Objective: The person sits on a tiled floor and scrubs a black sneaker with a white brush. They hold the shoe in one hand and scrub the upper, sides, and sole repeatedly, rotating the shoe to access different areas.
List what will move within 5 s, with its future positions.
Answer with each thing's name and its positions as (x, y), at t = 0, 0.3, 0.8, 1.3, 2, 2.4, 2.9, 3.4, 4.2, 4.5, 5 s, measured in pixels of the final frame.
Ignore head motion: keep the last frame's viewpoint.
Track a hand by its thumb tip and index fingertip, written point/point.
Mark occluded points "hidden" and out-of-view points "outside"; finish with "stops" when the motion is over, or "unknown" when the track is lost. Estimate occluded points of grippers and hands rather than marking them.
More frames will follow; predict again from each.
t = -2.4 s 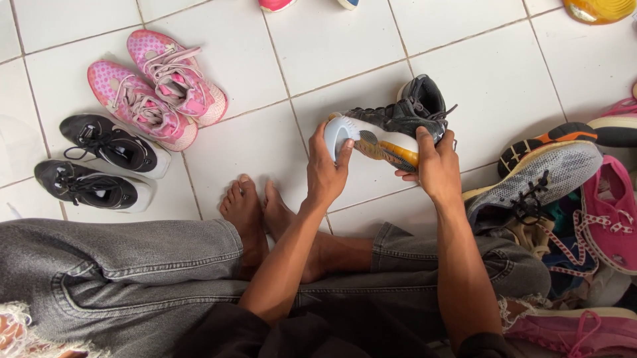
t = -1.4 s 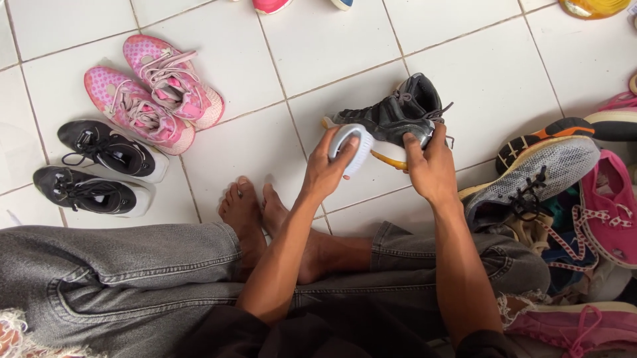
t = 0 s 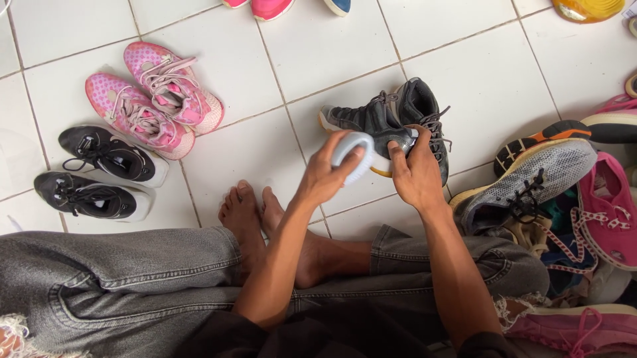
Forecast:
black sneaker with white and yellow sole: (372, 126) (372, 128) (371, 121) (372, 123) (390, 129) (391, 125) (389, 140) (380, 168) (372, 171) (378, 164) (375, 151)
white scrub brush: (352, 156) (343, 149) (367, 152) (372, 155) (396, 174) (387, 164) (358, 151) (367, 155) (350, 143) (355, 145) (334, 142)
left hand: (361, 151)/(355, 136) (353, 145)/(344, 129) (379, 155)/(367, 131) (385, 163)/(370, 135) (411, 182)/(411, 148) (397, 173)/(397, 139) (372, 156)/(363, 134) (380, 162)/(375, 132) (359, 148)/(350, 118) (363, 146)/(352, 126) (351, 148)/(327, 135)
right hand: (396, 143)/(409, 129) (394, 141)/(407, 128) (398, 138)/(409, 130) (400, 136)/(407, 133) (409, 128)/(412, 132) (415, 124)/(411, 137) (402, 137)/(405, 158) (396, 148)/(403, 167) (384, 158)/(390, 174) (401, 143)/(391, 159) (401, 140)/(398, 156)

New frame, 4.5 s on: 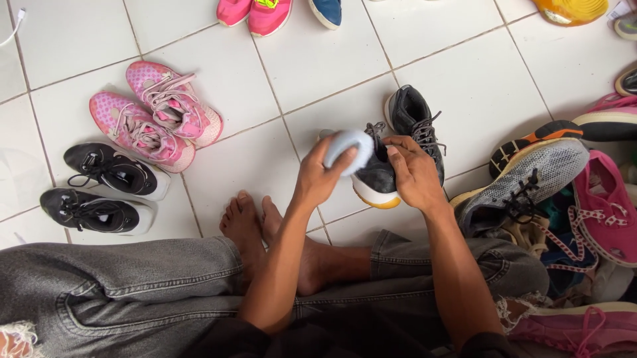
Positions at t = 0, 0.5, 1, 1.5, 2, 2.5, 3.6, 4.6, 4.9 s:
black sneaker with white and yellow sole: (373, 170) (370, 158) (363, 147) (370, 163) (370, 160) (369, 159) (361, 165) (337, 171) (340, 178)
white scrub brush: (349, 152) (329, 151) (352, 172) (346, 165) (355, 170) (366, 177) (316, 156) (289, 144) (324, 151)
left hand: (356, 153)/(346, 134) (346, 155)/(323, 144) (357, 187)/(351, 156) (354, 179)/(343, 149) (363, 185)/(351, 152) (376, 190)/(365, 159) (325, 165)/(307, 149) (297, 146)/(277, 135) (336, 155)/(320, 139)
right hand: (394, 148)/(385, 165) (394, 146)/(393, 161) (382, 174)/(385, 149) (395, 170)/(377, 148) (398, 164)/(380, 145) (395, 160)/(379, 145) (394, 171)/(371, 147) (363, 191)/(345, 159) (357, 190)/(348, 160)

